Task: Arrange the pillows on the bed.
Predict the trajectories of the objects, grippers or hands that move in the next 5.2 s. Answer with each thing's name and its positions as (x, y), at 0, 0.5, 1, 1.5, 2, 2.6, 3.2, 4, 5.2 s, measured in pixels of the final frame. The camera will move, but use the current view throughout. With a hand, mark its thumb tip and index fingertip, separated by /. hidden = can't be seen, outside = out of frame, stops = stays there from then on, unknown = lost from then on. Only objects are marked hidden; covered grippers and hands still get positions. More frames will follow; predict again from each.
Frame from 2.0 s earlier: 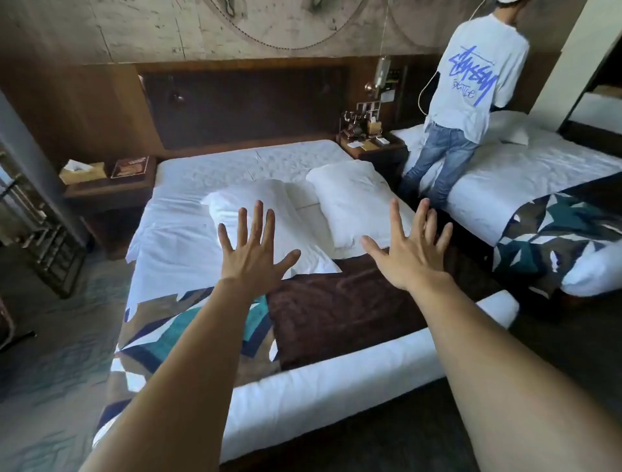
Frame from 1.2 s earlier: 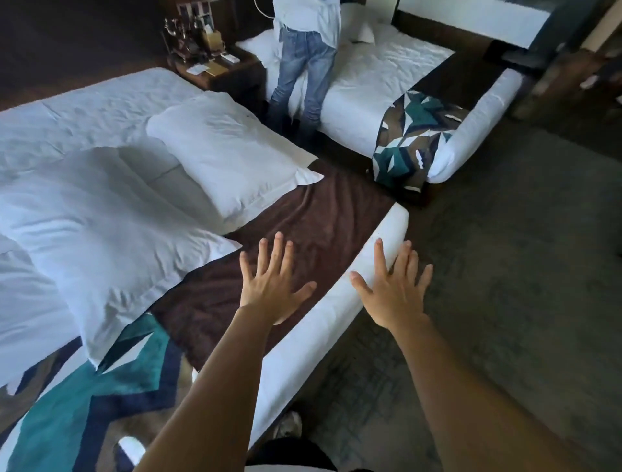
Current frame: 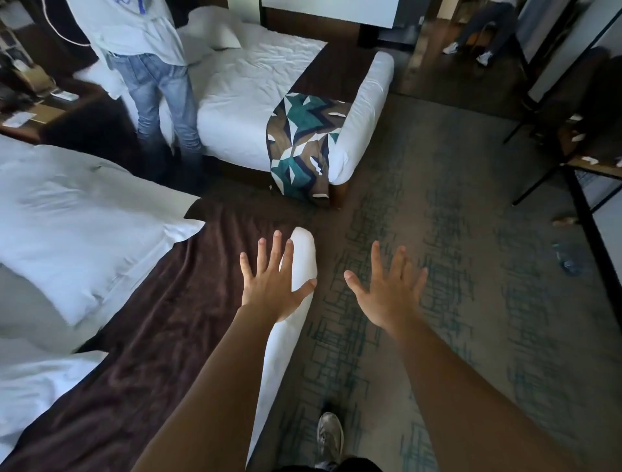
left hand: (315, 276)/(289, 237) (340, 237)/(314, 208) (341, 184)/(322, 164) (339, 161)/(323, 147) (340, 134)/(320, 126) (306, 125)/(283, 125) (254, 112)/(231, 115) (195, 96)/(174, 103) (93, 148)/(76, 168)
right hand: (350, 270)/(380, 241) (373, 231)/(395, 209) (369, 174)/(389, 161) (363, 154)/(379, 145) (365, 126)/(373, 116) (318, 114)/(317, 105) (259, 97)/(256, 90) (200, 84)/(189, 85) (89, 138)/(60, 138)

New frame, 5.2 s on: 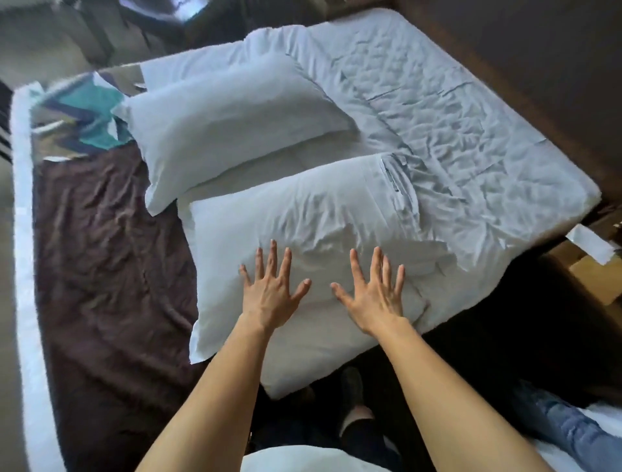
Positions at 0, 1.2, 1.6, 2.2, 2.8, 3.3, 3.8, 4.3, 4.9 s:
white pillow: (306, 238) (306, 238) (306, 238) (306, 238) (306, 238) (306, 238) (306, 238) (306, 238) (320, 236)
left hand: (308, 278)/(286, 247) (286, 215)/(265, 201) (269, 200)/(253, 191) (286, 180)/(281, 180) (212, 213)/(199, 213) (307, 267)/(290, 244) (260, 299)/(229, 280) (269, 194)/(260, 187) (235, 201)/(231, 202)
right hand: (335, 281)/(356, 247) (341, 183)/(345, 179) (329, 185)/(330, 170) (287, 178)/(289, 183) (356, 158)/(369, 167) (324, 254)/(325, 230) (365, 247)/(378, 221) (314, 182)/(319, 170) (344, 167)/(347, 169)

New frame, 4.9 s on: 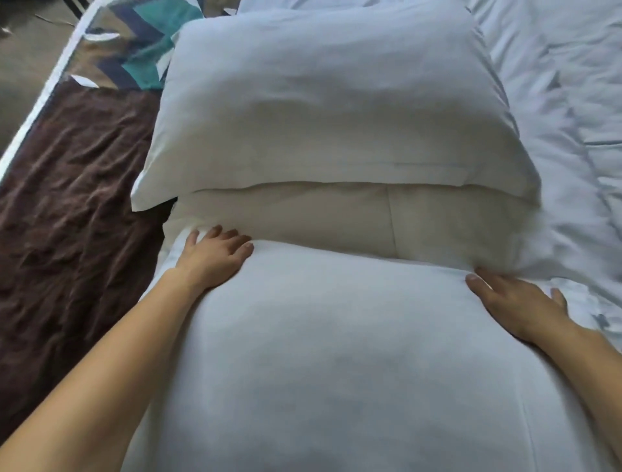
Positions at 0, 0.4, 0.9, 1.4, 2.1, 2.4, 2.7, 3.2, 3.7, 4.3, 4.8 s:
white pillow: (360, 370) (339, 391) outside outside hidden outside outside outside outside outside outside
left hand: (247, 244)/(249, 237) (203, 262)/(208, 271) outside outside unknown
right hand: (473, 274)/(475, 268) (499, 318)/(521, 295) outside unknown

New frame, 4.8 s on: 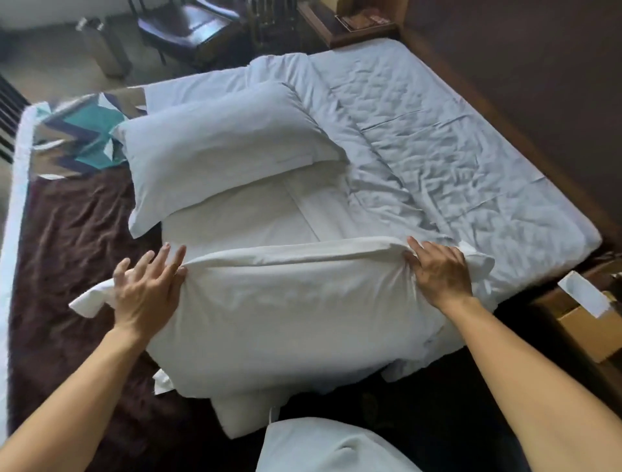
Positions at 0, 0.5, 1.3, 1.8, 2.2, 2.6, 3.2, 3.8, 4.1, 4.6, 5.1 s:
white pillow: (292, 316) (342, 254) (437, 238) (463, 211) (507, 163) (553, 183) (530, 199) (540, 181) (535, 166) stops
left hand: (177, 269)/(176, 249) (241, 189)/(239, 165) (386, 150)/(381, 137) (440, 103)/(433, 97) (513, 44)/(495, 44) (578, 69)/(576, 59) (569, 94)/(559, 93) (614, 131)/(610, 119) outside outside (585, 155)/(579, 128)
right hand: (407, 253)/(414, 243) (502, 222)/(507, 211) (620, 201)/(616, 205) outside outside outside (612, 134)/(615, 143) outside outside outside (621, 160)/outside

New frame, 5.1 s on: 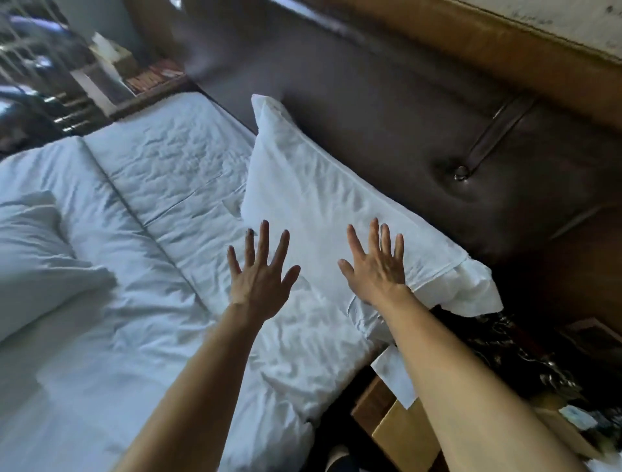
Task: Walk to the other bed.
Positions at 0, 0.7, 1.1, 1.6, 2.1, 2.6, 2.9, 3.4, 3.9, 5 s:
left hand: (295, 267)/(282, 231) (42, 471)/outside outside unknown
right hand: (343, 256)/(354, 222) (94, 381)/(87, 329) outside unknown

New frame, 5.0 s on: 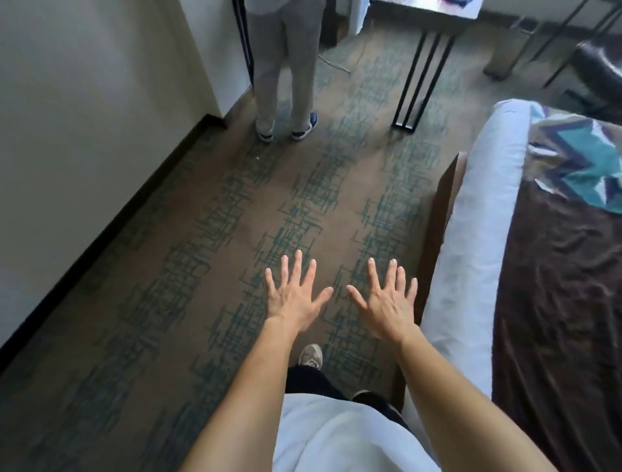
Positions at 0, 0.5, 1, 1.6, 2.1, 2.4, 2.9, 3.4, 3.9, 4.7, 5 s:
left hand: (328, 285)/(310, 257) (361, 222)/(348, 198) (428, 161)/(414, 144) (457, 101)/(443, 91) (474, 55)/(466, 48) (484, 43)/(475, 37) (517, 20)/(509, 14) (540, 3)/outside outside outside outside
right hand: (351, 284)/(374, 259) (389, 221)/(417, 208) (450, 162)/(473, 156) (476, 104)/(497, 102) (486, 54)/(507, 56) (503, 47)/(522, 49) (534, 25)/(550, 28) (555, 12)/(572, 19) outside/(611, 11) outside outside

